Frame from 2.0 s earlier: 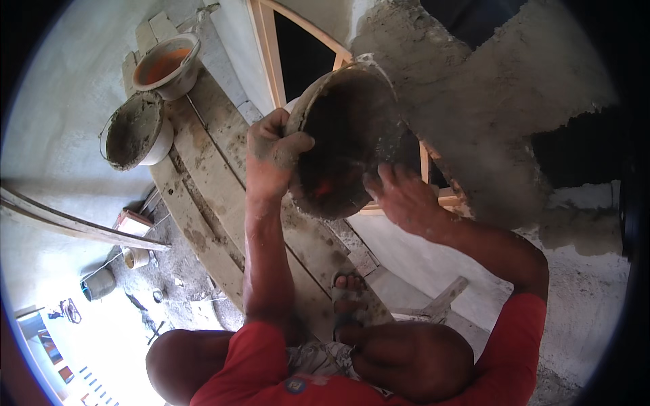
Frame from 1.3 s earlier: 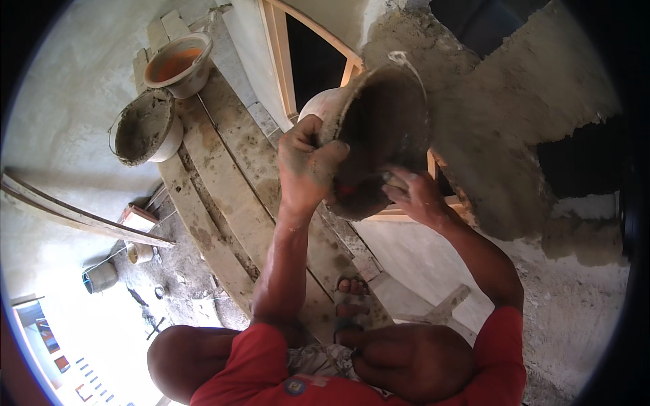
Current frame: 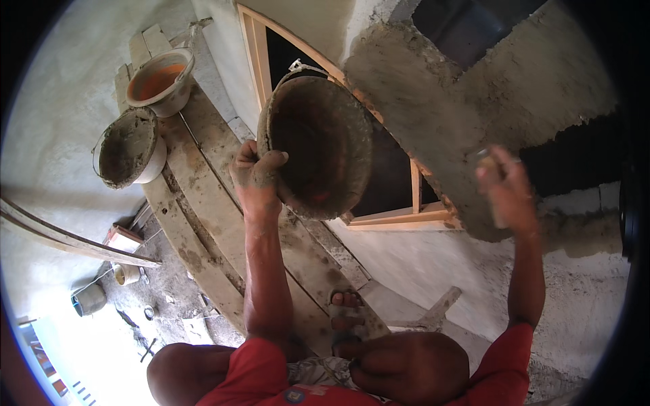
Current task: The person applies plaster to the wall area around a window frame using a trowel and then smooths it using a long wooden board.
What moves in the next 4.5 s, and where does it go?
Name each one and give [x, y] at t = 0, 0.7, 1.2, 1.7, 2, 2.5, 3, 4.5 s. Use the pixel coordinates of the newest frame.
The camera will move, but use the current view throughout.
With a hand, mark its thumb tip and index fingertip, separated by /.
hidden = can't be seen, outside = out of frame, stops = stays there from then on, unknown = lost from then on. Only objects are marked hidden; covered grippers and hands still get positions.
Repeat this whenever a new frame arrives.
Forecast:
large plaster-coated bucket: [316, 145] [338, 166] [347, 164] [361, 151] [355, 148] [308, 159] [325, 153] [336, 167]
trowel with wooden handle: [481, 154] [360, 183] [393, 163] [374, 198] [359, 174] [383, 165] [522, 146] [355, 164]
left hand: [278, 151]/[269, 154] [302, 165]/[291, 167] [326, 171]/[319, 169] [356, 183]/[345, 180] [326, 160]/[319, 159] [277, 147]/[270, 154] [286, 157]/[278, 159] [299, 162]/[289, 166]
right hand: [478, 170]/[483, 150] [385, 199]/[377, 185] [405, 177]/[399, 161] [369, 208]/[368, 197] [384, 199]/[386, 181] [455, 217]/[453, 179] [529, 198]/[531, 186] [371, 184]/[366, 164]

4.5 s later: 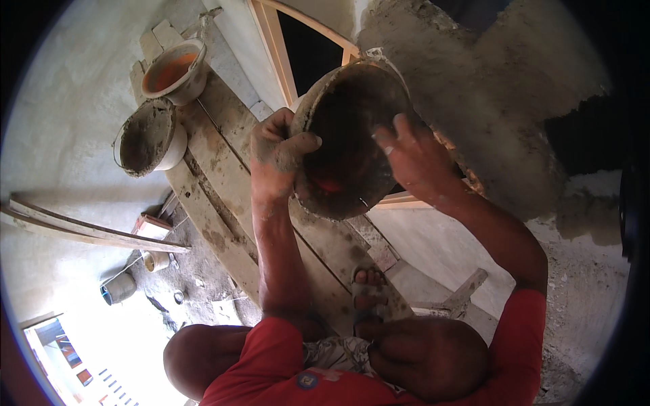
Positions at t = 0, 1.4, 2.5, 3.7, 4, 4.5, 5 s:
large plaster-coated bucket: [350, 138] [348, 120] [308, 116] [305, 118] [250, 119] [231, 152] [226, 147]
trowel with wooden handle: [374, 137] [397, 129] [397, 105] [320, 105] [289, 106] [150, 96] [155, 137]
left hand: [311, 135]/[301, 140] [339, 138]/[329, 138] [284, 122]/[279, 122] [263, 132]/[256, 140] [231, 155]/[226, 162] [226, 187]/[224, 190] [215, 182]/[216, 192]
right hand: [391, 157]/[385, 137] [407, 140]/[409, 130] [439, 140]/[438, 110] [352, 108]/[334, 89] [309, 105]/[297, 94] [123, 87]/[131, 95] [334, 149]/[328, 137]

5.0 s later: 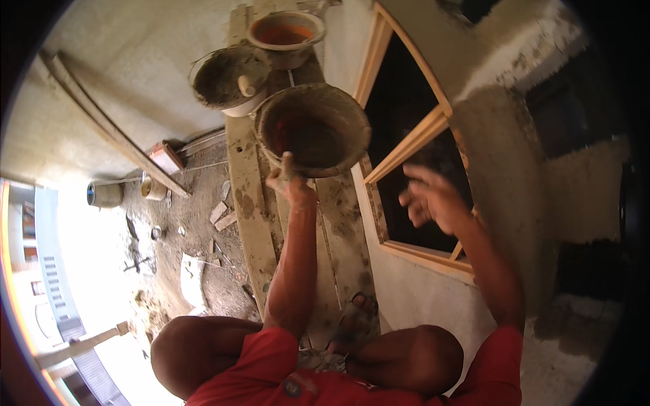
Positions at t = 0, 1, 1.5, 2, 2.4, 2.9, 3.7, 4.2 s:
long wooden smoothing board: hidden hidden hidden outside [464, 346] [450, 273] [464, 257] [465, 256]
left hand: [288, 154]/[279, 163] [495, 306]/[500, 308] [476, 306]/[478, 311] [402, 298]/[404, 290] [452, 267]/[433, 278] [434, 187]/[436, 190] [446, 168]/[445, 167] [446, 163]/[446, 163]

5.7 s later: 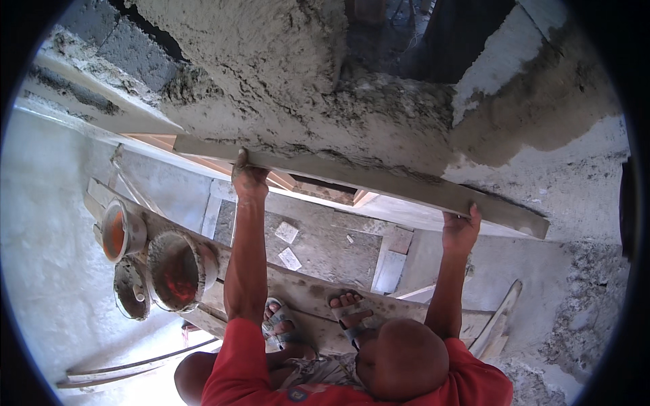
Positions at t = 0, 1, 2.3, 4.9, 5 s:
long wooden smoothing board: [366, 178] [381, 173] [398, 124] [355, 204] [361, 201]
left hand: [241, 149]/[249, 141] [261, 145]/[269, 135] [323, 125]/[307, 125] [256, 187]/[268, 177] [273, 181]/[281, 178]
right hand: [474, 206]/[469, 196] [531, 215]/[526, 204] [580, 222]/[570, 211] [530, 260]/[522, 236] [503, 253]/[494, 234]

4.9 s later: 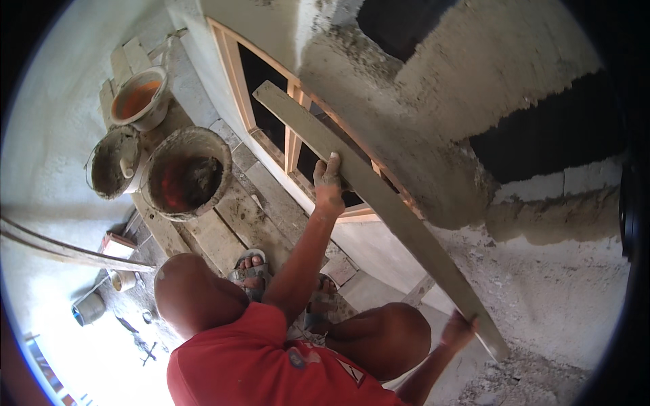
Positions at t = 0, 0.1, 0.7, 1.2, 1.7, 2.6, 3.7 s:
long wooden smoothing board: [394, 213] [388, 215] [389, 205] [386, 186] [400, 184] [402, 173] [451, 164]
left hand: [336, 152]/[341, 152] [341, 157]/[341, 159] [318, 128]/[324, 129] [314, 104]/[319, 106] [321, 98]/[325, 100] [327, 91]/[329, 97] [435, 131]/[415, 124]
right hand: [480, 318]/[480, 301] [458, 309]/[456, 294] [436, 264]/[432, 257] [442, 256]/[438, 249] [460, 260]/[455, 253] [471, 263]/[466, 257] [513, 307]/[508, 298]

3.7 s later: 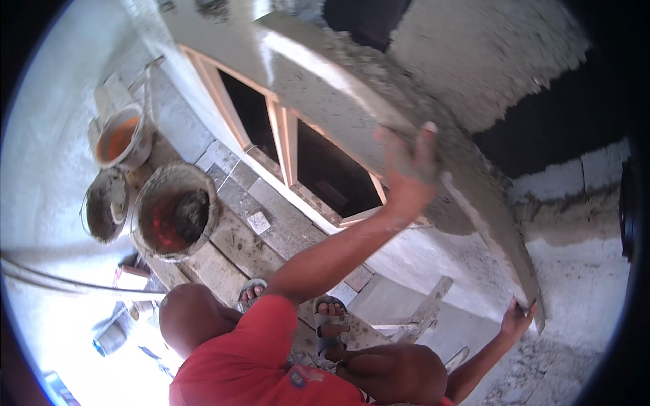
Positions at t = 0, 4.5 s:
long wooden smoothing board: [452, 162] [437, 148]
left hand: [426, 132]/[404, 126] [214, 95]/[252, 84]

